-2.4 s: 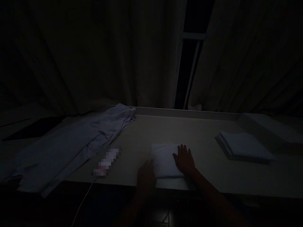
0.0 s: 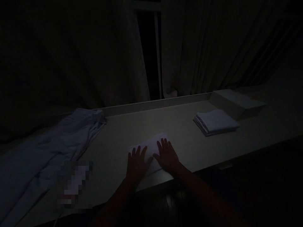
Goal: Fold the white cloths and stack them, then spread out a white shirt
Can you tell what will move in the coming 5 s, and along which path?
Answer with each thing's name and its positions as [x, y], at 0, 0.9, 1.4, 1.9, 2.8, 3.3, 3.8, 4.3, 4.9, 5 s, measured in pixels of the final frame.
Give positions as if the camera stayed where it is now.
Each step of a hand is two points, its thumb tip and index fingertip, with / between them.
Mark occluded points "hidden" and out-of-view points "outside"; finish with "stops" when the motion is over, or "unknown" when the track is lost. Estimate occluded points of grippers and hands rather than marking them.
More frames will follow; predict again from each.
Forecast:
right hand: [155, 155]/[158, 142] [155, 140]/[160, 139] [158, 147]/[164, 139] [157, 140]/[162, 137] [178, 160]/[177, 162] [177, 159]/[176, 156] [176, 159]/[174, 157] [175, 162]/[177, 156] [177, 158]/[176, 155] [176, 159]/[175, 155]

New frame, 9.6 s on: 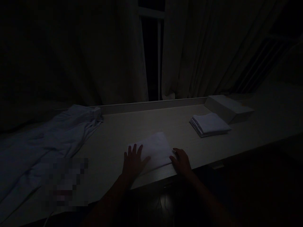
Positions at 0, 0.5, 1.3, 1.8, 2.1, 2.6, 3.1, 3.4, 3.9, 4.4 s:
left hand: [149, 157]/[141, 146] [163, 160]/[162, 146] [164, 162]/[160, 149] [145, 159]/[135, 149] [146, 155]/[136, 148] [148, 156]/[141, 146] stops
right hand: [172, 157]/[174, 150] [172, 156]/[171, 148] [155, 144]/[156, 138] [152, 147]/[155, 138] [152, 147]/[154, 138] [151, 147]/[152, 139] stops

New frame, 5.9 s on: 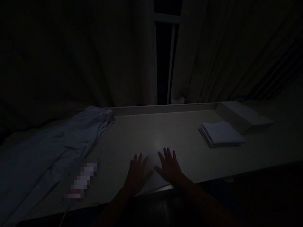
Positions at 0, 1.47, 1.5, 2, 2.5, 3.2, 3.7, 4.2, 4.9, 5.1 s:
left hand: [151, 171]/[148, 157] [153, 190]/[151, 167] [154, 190]/[151, 167] [154, 180]/[152, 159] [153, 168]/[148, 154] [150, 167]/[148, 155] [149, 167]/[148, 155] [152, 167]/[148, 154] [165, 160]/[165, 152] [157, 162]/[156, 152]
right hand: [155, 168]/[159, 152] [152, 172]/[153, 159] [153, 171]/[155, 158] [157, 160]/[163, 148] [158, 158]/[167, 145] [152, 162]/[156, 150] [148, 173]/[149, 159] [161, 156]/[167, 146] stops

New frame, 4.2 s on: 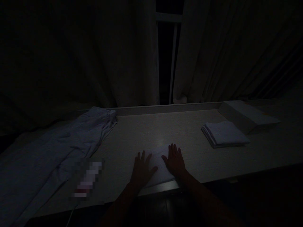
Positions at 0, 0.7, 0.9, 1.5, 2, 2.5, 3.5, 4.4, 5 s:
folded white cloth: [159, 166] [159, 166] [159, 166] [159, 166] [159, 166] [159, 166] [157, 178] [206, 185] [238, 155]
left hand: [155, 167]/[151, 154] [168, 160]/[168, 152] [161, 162]/[159, 152] [151, 162]/[149, 153] [151, 161]/[148, 153] [151, 183]/[148, 167] [136, 199]/[133, 194] [168, 201]/[165, 186] [208, 160]/[195, 145]
right hand: [164, 156]/[170, 146] [165, 157]/[169, 147] [164, 157]/[169, 146] [154, 166]/[155, 155] [163, 175]/[163, 161] [180, 172]/[183, 164] [179, 176]/[179, 175] [212, 183]/[209, 183] [249, 159]/[237, 150]

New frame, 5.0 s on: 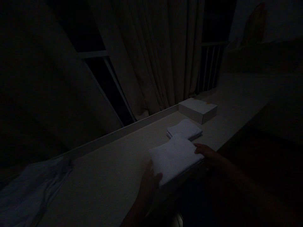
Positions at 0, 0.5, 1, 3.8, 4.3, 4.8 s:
folded white cloth: [176, 158] [183, 124] [183, 128] [174, 136] stops
white shirt: [26, 195] [26, 195] [26, 195] outside outside outside
left hand: [162, 173]/[153, 160] [177, 135]/[167, 128] [177, 136]/[170, 135] [119, 180]/[126, 173] [153, 222]/[149, 201] [122, 221]/[118, 209]
right hand: [197, 152]/[190, 147] [197, 123]/[195, 120] [197, 124]/[197, 122] unknown

